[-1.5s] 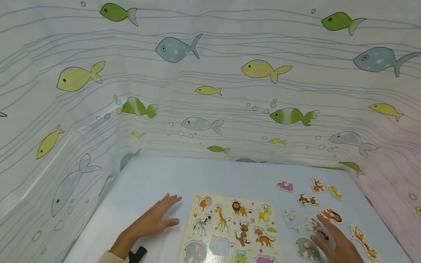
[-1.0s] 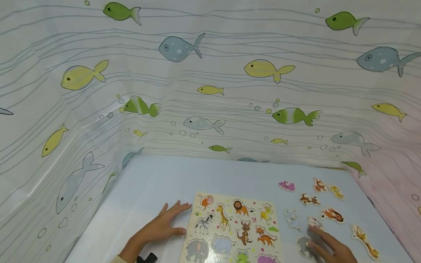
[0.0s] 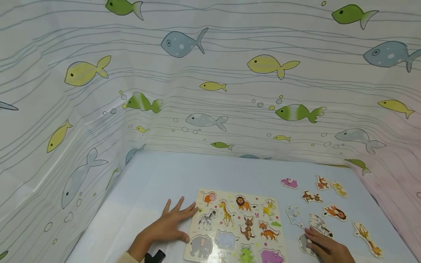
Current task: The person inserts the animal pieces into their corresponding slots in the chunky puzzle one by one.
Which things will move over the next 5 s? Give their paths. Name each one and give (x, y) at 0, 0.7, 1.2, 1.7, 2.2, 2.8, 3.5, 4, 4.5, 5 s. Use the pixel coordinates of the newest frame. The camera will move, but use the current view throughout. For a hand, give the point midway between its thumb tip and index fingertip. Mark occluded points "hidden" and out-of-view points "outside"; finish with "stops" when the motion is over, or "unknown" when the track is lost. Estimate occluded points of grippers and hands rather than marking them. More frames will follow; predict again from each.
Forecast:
gray elephant puzzle piece: (307, 244) (297, 236) (268, 226) (245, 224) (224, 228) (208, 237) (203, 241) stops
right hand: (301, 240) (293, 233) (264, 224) (240, 223) (220, 226) (202, 234) (196, 238) stops

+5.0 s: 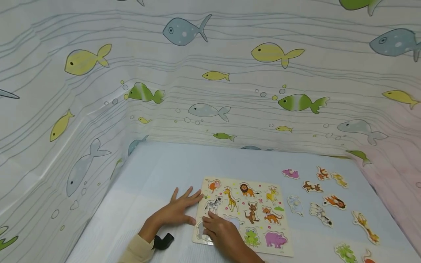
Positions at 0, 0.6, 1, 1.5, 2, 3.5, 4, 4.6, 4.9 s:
pale blue rhino puzzle piece: (295, 205) (295, 205) (295, 205) (295, 205) (292, 204) (291, 202) (279, 200) (261, 203) (250, 206)
right hand: (199, 229) (205, 218) (252, 201) (294, 198) (294, 200) (291, 198) (279, 201) (260, 206) (250, 209)

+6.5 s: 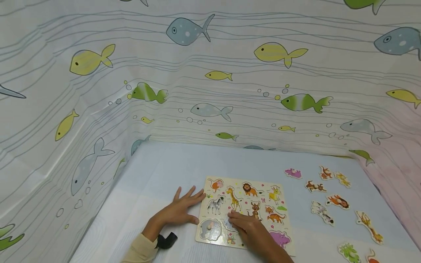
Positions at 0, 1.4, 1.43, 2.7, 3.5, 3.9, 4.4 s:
right hand: (226, 224) (228, 224) (228, 224) (276, 189) (293, 171) stops

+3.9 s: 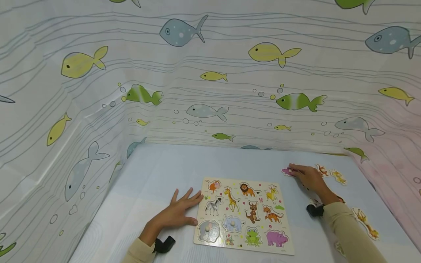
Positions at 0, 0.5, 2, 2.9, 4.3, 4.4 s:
purple hippo puzzle piece: (289, 172) (289, 172) (300, 176) (294, 204) (274, 235) (274, 236)
right hand: (288, 169) (286, 170) (295, 173) (291, 205) (270, 233) (270, 233)

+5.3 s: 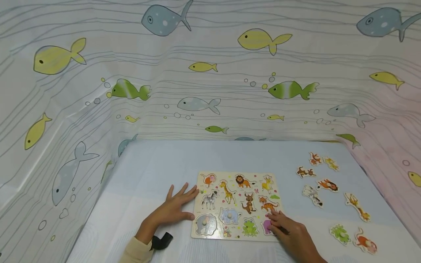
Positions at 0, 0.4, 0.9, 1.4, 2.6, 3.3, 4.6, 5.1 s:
right hand: (265, 225) (265, 225) (270, 215) (298, 184) (308, 168) (304, 170) (302, 167) (301, 166)

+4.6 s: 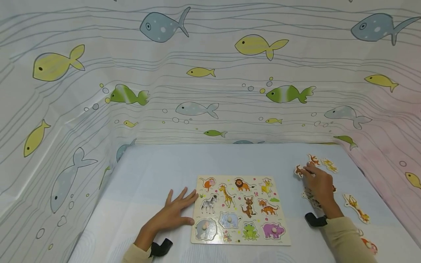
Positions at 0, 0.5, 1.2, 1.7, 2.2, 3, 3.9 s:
brown kangaroo puzzle piece: (302, 172) (300, 171) (281, 179) (268, 186) (258, 197) (250, 208) (249, 209)
right hand: (301, 170) (300, 168) (279, 177) (265, 185) (254, 196) (246, 204) (243, 207)

